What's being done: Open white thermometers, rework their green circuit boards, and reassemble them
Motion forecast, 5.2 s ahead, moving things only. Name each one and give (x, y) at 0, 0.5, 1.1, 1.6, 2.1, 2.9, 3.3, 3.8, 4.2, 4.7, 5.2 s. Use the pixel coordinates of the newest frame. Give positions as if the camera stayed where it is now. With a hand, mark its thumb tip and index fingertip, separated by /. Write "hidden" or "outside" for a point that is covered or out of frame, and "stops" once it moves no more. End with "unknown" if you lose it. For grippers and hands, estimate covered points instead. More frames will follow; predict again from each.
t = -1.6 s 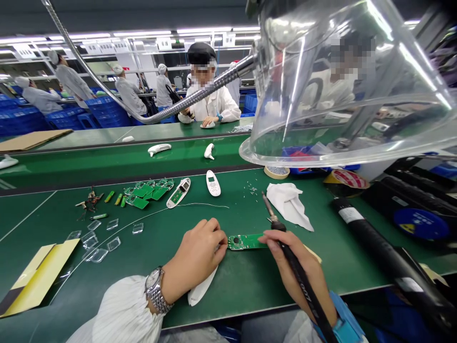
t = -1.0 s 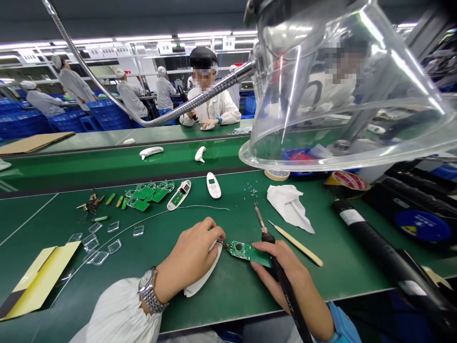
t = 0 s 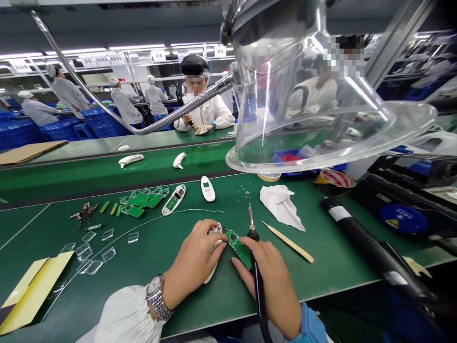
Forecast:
black soldering iron: (258, 276) (248, 272) (252, 271) (275, 272) (285, 279) stops
green circuit board with display: (239, 248) (232, 238) (231, 238) (242, 243) stops
right hand: (240, 257)/(239, 241) (232, 247)/(228, 237) (236, 245)/(230, 236) (254, 252)/(253, 234) (262, 258)/(260, 258) (262, 259)/(259, 257) (260, 258)/(257, 256) stops

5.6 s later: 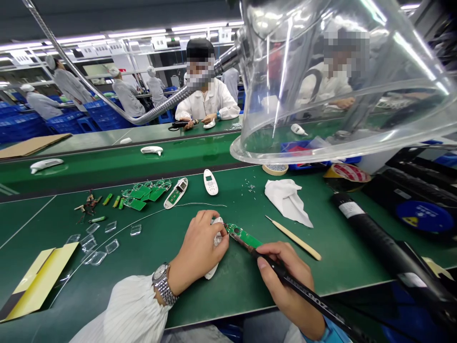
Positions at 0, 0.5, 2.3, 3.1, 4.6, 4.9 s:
black soldering iron: (287, 278) (289, 279) outside stops
green circuit board with display: (245, 237) (245, 237) (245, 237) (239, 203) (220, 214) (220, 214)
white thermometer shell: (216, 248) (216, 248) (215, 244) (207, 200) (204, 218) (205, 219)
left hand: (225, 234)/(225, 240) (225, 234)/(225, 241) (221, 237)/(210, 212) (205, 206)/(205, 188) (204, 205)/(210, 195) (212, 219)/(214, 198)

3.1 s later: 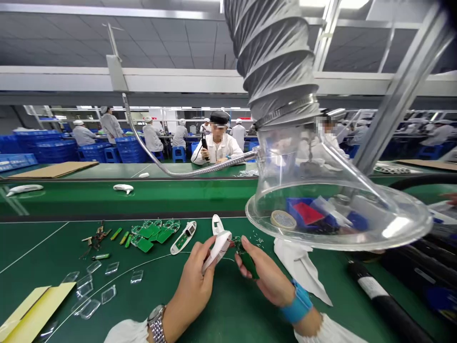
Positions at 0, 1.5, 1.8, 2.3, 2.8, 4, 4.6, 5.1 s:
green circuit board with display: (246, 257) (225, 268) (225, 268) (225, 278) (225, 279) (214, 267) (217, 263) (219, 286)
white thermometer shell: (216, 252) (213, 273) (215, 275) (221, 282) (222, 284) (213, 266) (217, 265) (225, 287)
black electric screwdriver: (389, 310) (389, 310) (389, 310) (389, 310) (389, 310) (389, 310) (389, 310) outside
left hand: (214, 258)/(216, 237) (214, 257)/(220, 246) (223, 276)/(225, 250) (227, 301)/(231, 260) (230, 306)/(232, 269) (223, 264)/(219, 252) (223, 261)/(226, 248) (235, 280)/(236, 270)
right hand: (242, 237)/(234, 252) (222, 274)/(221, 258) (224, 276)/(220, 261) (221, 278)/(222, 264) (221, 279)/(223, 265) (216, 278)/(222, 294) (216, 284)/(218, 297) (451, 336)/(383, 300)

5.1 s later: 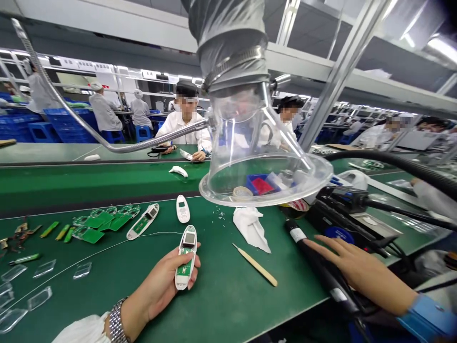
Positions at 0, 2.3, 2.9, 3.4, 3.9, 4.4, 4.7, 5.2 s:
green circuit board with display: (186, 258) (188, 245) (185, 240) (186, 245) (184, 245) (187, 246) (190, 247) (195, 248)
white thermometer shell: (186, 258) (188, 248) (185, 244) (186, 250) (184, 249) (187, 250) (190, 250) (195, 252)
black electric screwdriver: (321, 267) hidden (246, 220) (244, 223) (245, 223) (246, 224) (251, 223) (249, 229)
left hand: (196, 251)/(198, 242) (205, 238)/(201, 236) (205, 240)/(195, 240) (203, 244)/(198, 243) (201, 243)/(199, 242) (205, 241)/(200, 244) (200, 236)/(200, 241) (209, 247)/(204, 245)

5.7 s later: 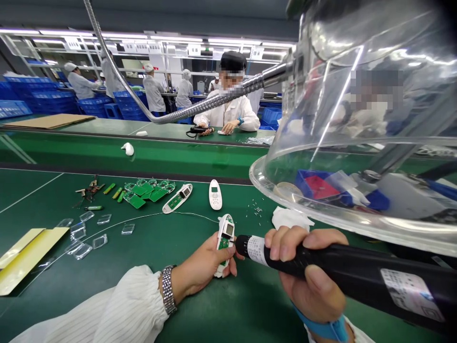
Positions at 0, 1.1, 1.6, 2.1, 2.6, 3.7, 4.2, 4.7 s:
green circuit board with display: (226, 241) (207, 223) (209, 231) (212, 234) (223, 241) (220, 246) (216, 238) (213, 231)
white thermometer shell: (225, 245) (205, 227) (209, 235) (212, 237) (221, 246) (219, 250) (215, 242) (212, 234)
black electric screwdriver: (339, 268) (303, 240) (324, 253) (326, 256) (340, 270) (354, 290) (327, 274) (338, 255)
left hand: (243, 247)/(235, 244) (222, 229)/(217, 223) (226, 238)/(221, 230) (227, 241)/(225, 234) (236, 251)/(232, 248) (238, 253)/(233, 253) unknown
right hand: (315, 265)/(315, 247) (285, 232)/(288, 223) (329, 245)/(317, 230) (333, 252)/(317, 233) (347, 270)/(332, 243) (333, 296)/(328, 266) (316, 275)/(296, 243) (315, 236)/(312, 226)

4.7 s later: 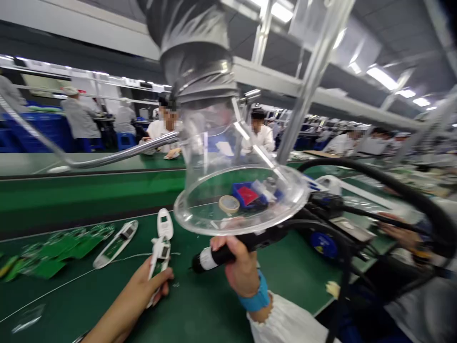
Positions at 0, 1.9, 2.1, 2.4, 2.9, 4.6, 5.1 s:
green circuit board with display: (160, 265) hidden (164, 277) (170, 281) (175, 283) (166, 292) (168, 298)
white thermometer shell: (159, 270) hidden (163, 279) (169, 284) (173, 287) (166, 292) (184, 269)
black electric screwdriver: (243, 245) (244, 257) (250, 256) (267, 255) (259, 260) hidden hidden
right hand: (229, 236)/(229, 229) (242, 254)/(234, 236) (246, 254)/(242, 237) (266, 253)/(263, 236) (248, 260)/(250, 242) unknown

